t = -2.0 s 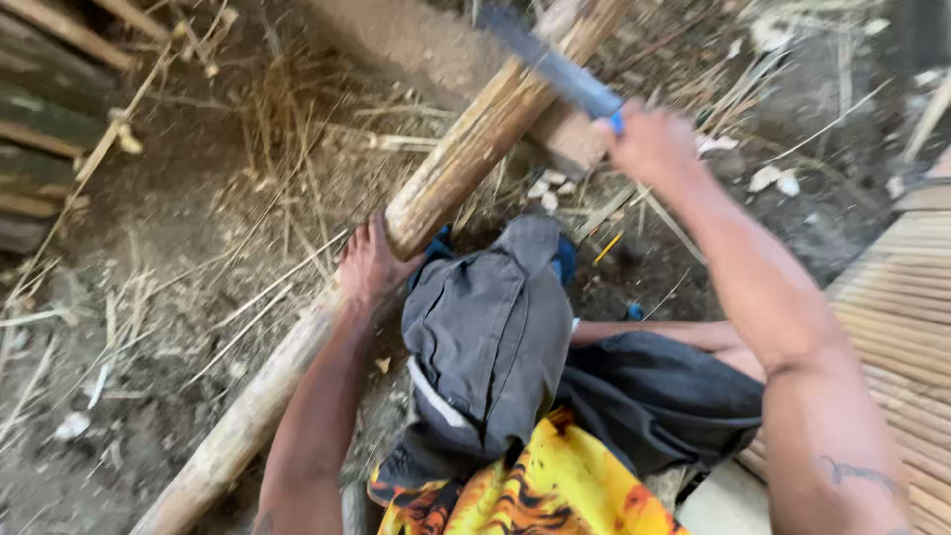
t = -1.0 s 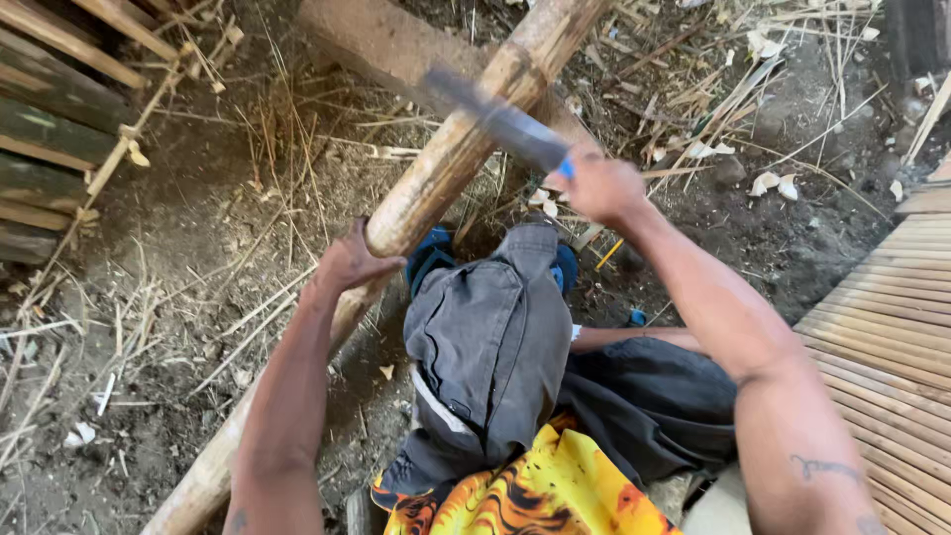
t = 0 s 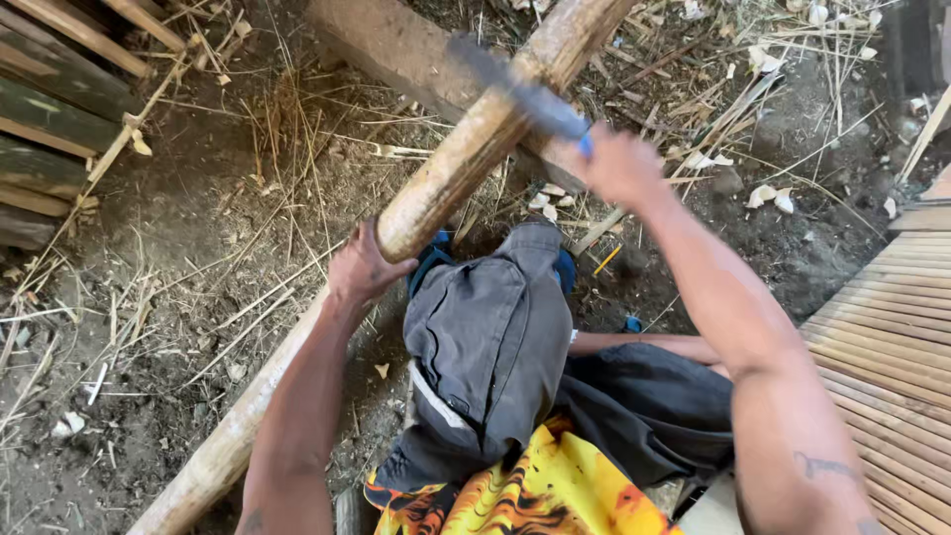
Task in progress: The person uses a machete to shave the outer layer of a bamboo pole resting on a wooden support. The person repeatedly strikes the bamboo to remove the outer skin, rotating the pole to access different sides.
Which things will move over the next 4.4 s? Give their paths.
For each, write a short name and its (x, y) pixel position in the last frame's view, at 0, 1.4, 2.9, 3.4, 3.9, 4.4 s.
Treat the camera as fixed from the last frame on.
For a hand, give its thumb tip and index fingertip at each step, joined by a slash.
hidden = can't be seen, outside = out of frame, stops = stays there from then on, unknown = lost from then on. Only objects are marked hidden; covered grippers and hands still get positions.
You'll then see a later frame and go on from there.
machete with blue handle: (541, 106) (575, 95) (557, 113) (520, 149) (712, 99) (609, 183)
bamboo pole: (386, 250) (386, 263) (388, 270) (398, 269) (400, 259) (355, 276)
left hand: (417, 266)/(368, 218) (411, 285)/(370, 225) (423, 286)/(379, 233) (429, 289)/(380, 235) (429, 271)/(383, 223) (406, 260)/(366, 226)
right hand: (566, 149)/(594, 140) (602, 154)/(628, 149) (589, 151)/(617, 148) (578, 176)/(601, 169) (672, 156)/(698, 155) (613, 192)/(638, 182)

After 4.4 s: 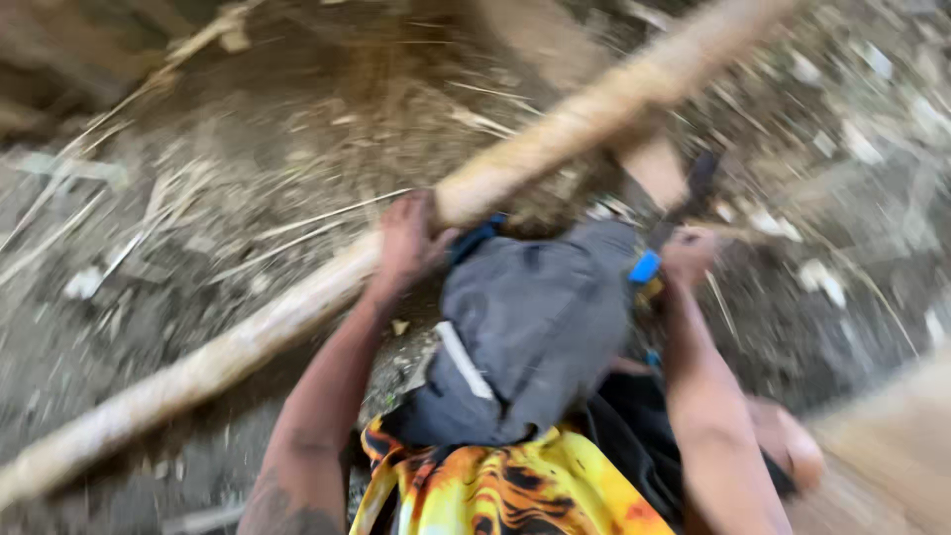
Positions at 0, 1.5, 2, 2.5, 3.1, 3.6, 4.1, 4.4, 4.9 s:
machete with blue handle: (676, 218) (777, 255) (777, 255) (777, 255) (777, 255) (716, 225) (732, 239) (846, 203) (709, 161)
bamboo pole: (409, 230) outside (403, 105) (441, 174) (438, 232) (474, 222) (448, 220) (466, 213) (474, 213)
left hand: (460, 231)/(434, 188) outside unknown
right hand: (671, 230)/(698, 229) (331, 42)/outside outside (608, 118)/(561, 107) (505, 216)/(497, 204) (681, 256)/(694, 260) (678, 270)/(686, 273) (762, 244)/(783, 242) (741, 214)/(751, 209)

